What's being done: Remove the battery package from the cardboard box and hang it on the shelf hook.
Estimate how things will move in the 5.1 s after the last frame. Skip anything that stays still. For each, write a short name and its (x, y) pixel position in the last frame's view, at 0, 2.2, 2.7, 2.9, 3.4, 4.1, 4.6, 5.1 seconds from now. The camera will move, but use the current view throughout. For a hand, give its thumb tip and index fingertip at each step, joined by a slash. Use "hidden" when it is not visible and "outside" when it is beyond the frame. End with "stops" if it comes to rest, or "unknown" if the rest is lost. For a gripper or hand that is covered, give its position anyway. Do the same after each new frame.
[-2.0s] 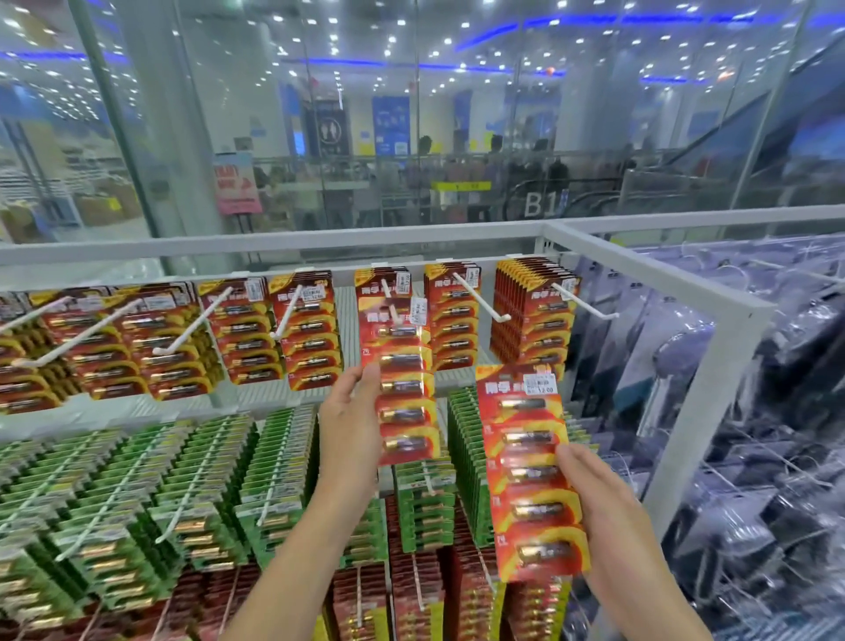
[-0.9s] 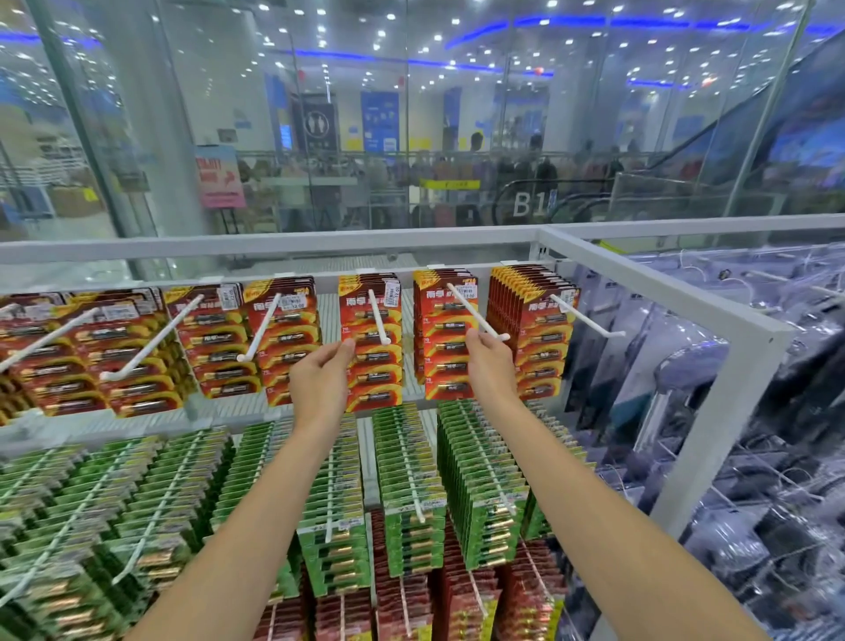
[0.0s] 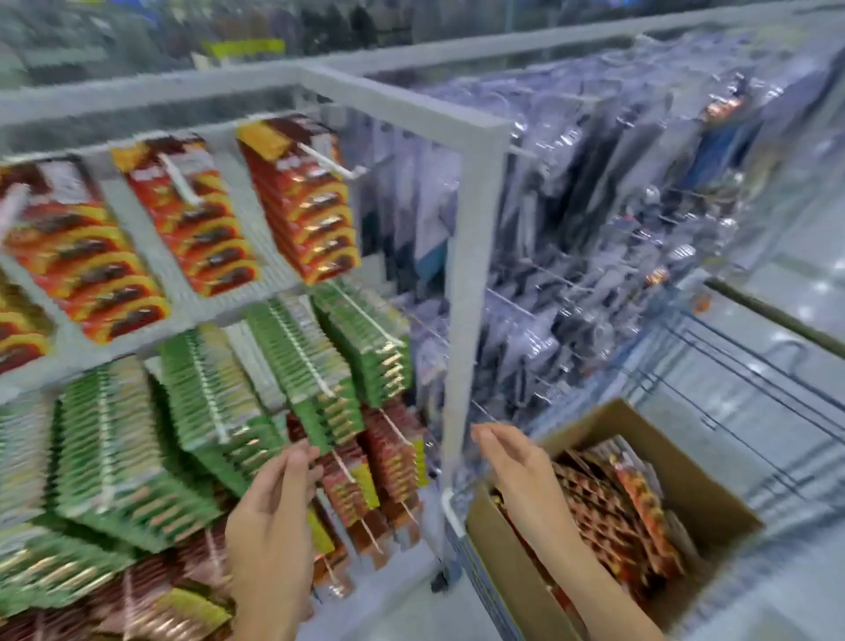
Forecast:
red and yellow battery pack: hidden (538, 523) (509, 477) (457, 474) (216, 514) (25, 380) (59, 352) (72, 265)
red and yellow battery pack: hidden (639, 482) (624, 507) (579, 508) (361, 494) (260, 462) (269, 416) (242, 314)
left hand: (301, 448)/(316, 444) (575, 557)/(525, 530) (512, 504)/(491, 475) (456, 511)/(441, 473) (190, 542)/(203, 508) outside/(8, 372) outside/(50, 335) (41, 279)/(63, 280)
right hand: (480, 433)/(467, 434) (652, 486)/(676, 522) (643, 497)/(635, 504) (591, 515)/(578, 499) (360, 517)/(365, 467) (279, 434)/(281, 420) (288, 392)/(276, 381) (267, 288)/(255, 281)

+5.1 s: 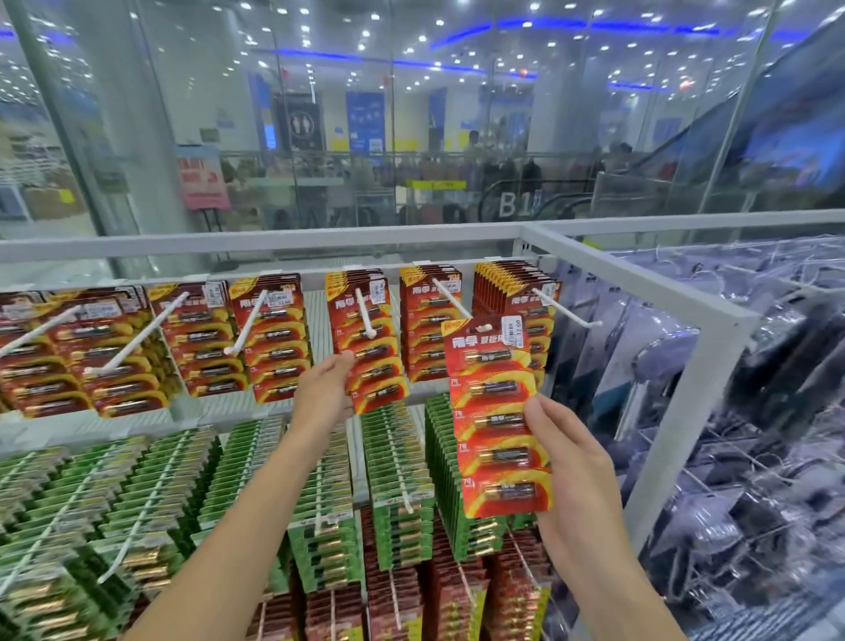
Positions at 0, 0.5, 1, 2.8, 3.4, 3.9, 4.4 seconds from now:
red and yellow battery pack: (499, 416) (443, 339) (435, 329) hidden hidden hidden (432, 325)
left hand: (349, 348)/(361, 352) (345, 353)/(342, 350) (336, 366)/(336, 362) unknown
right hand: (527, 403)/(512, 393) (468, 332)/(456, 338) (467, 346)/(464, 349) outside outside outside outside

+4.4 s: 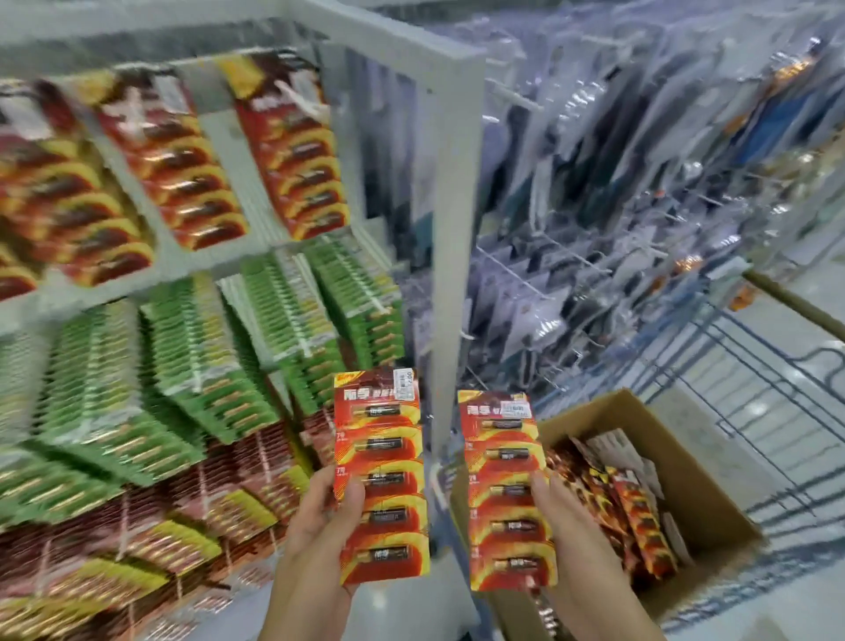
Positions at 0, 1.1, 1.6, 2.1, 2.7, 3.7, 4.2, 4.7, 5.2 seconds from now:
red and yellow battery pack: (382, 476) outside outside outside outside outside outside outside outside
red and yellow battery pack: (507, 489) (199, 392) (229, 385) (213, 313) (241, 276) (247, 263) (213, 183) (206, 185) (206, 185)
left hand: (353, 485)/(356, 456) outside outside outside outside outside outside outside (400, 491)/(408, 483)
right hand: (521, 454)/(496, 454) (156, 355)/(156, 345) (188, 346)/(188, 335) (177, 273)/(152, 271) (224, 237)/(183, 238) (224, 209)/(205, 212) (204, 153)/(189, 163) (301, 270)/(299, 268) (576, 497)/(575, 496)

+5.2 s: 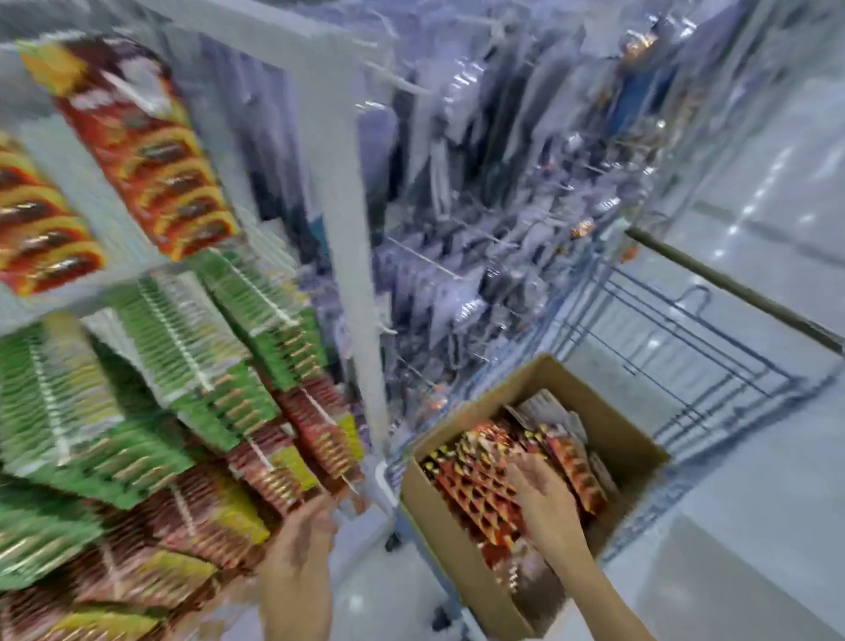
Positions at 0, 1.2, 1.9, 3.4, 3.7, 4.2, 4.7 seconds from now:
red and yellow battery pack: hidden (494, 469) (444, 522) outside outside outside outside
red and yellow battery pack: hidden (591, 437) (527, 469) (65, 474) (78, 483) outside (4, 311)
left hand: (340, 508)/(347, 497) (477, 457)/(461, 460) (409, 489)/(409, 479) unknown
right hand: (512, 467)/(512, 466) (577, 453)/(573, 450) (521, 451)/(528, 444) (59, 420)/(49, 427) (67, 432)/(67, 438) outside (10, 237)/outside

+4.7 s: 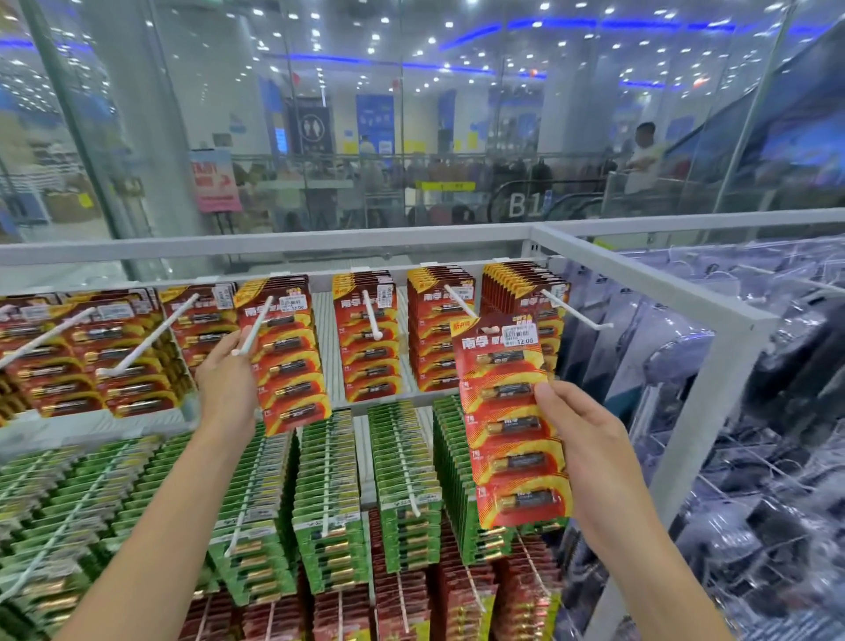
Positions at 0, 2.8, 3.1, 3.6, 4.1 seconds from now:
red and yellow battery pack: (511, 420) hidden hidden hidden (446, 335)
left hand: (252, 337)/(258, 325) outside outside outside outside
right hand: (539, 386)/(515, 391) outside outside outside outside

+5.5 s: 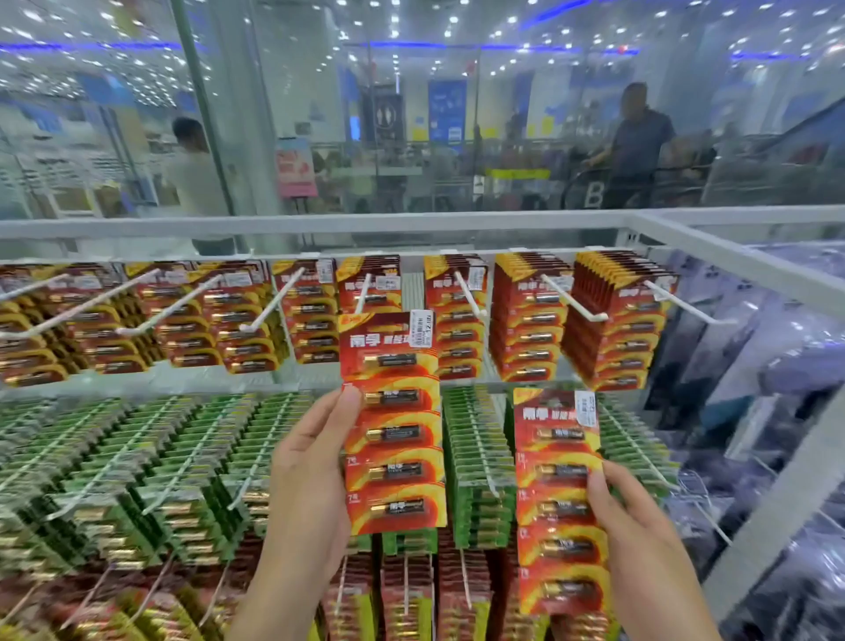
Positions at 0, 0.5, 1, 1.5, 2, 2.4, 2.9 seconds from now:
red and yellow battery pack: (392, 423) (354, 418) (368, 351) (372, 336) (376, 334) (374, 330) (433, 373)
red and yellow battery pack: (560, 500) (568, 520) (565, 483) (611, 411) (555, 350) (545, 335) (546, 325)
left hand: (352, 395)/(375, 390) (319, 384)/(337, 379) (347, 328)/(360, 327) (351, 323)/(354, 318) (356, 321)/(364, 326) (345, 325)/(350, 332) (555, 546)/(569, 552)
right hand: (582, 474)/(562, 466) (586, 488)/(564, 479) (598, 444)/(573, 440) (644, 381)/(616, 377) (579, 328)/(559, 335) (575, 339)/(563, 356) outside

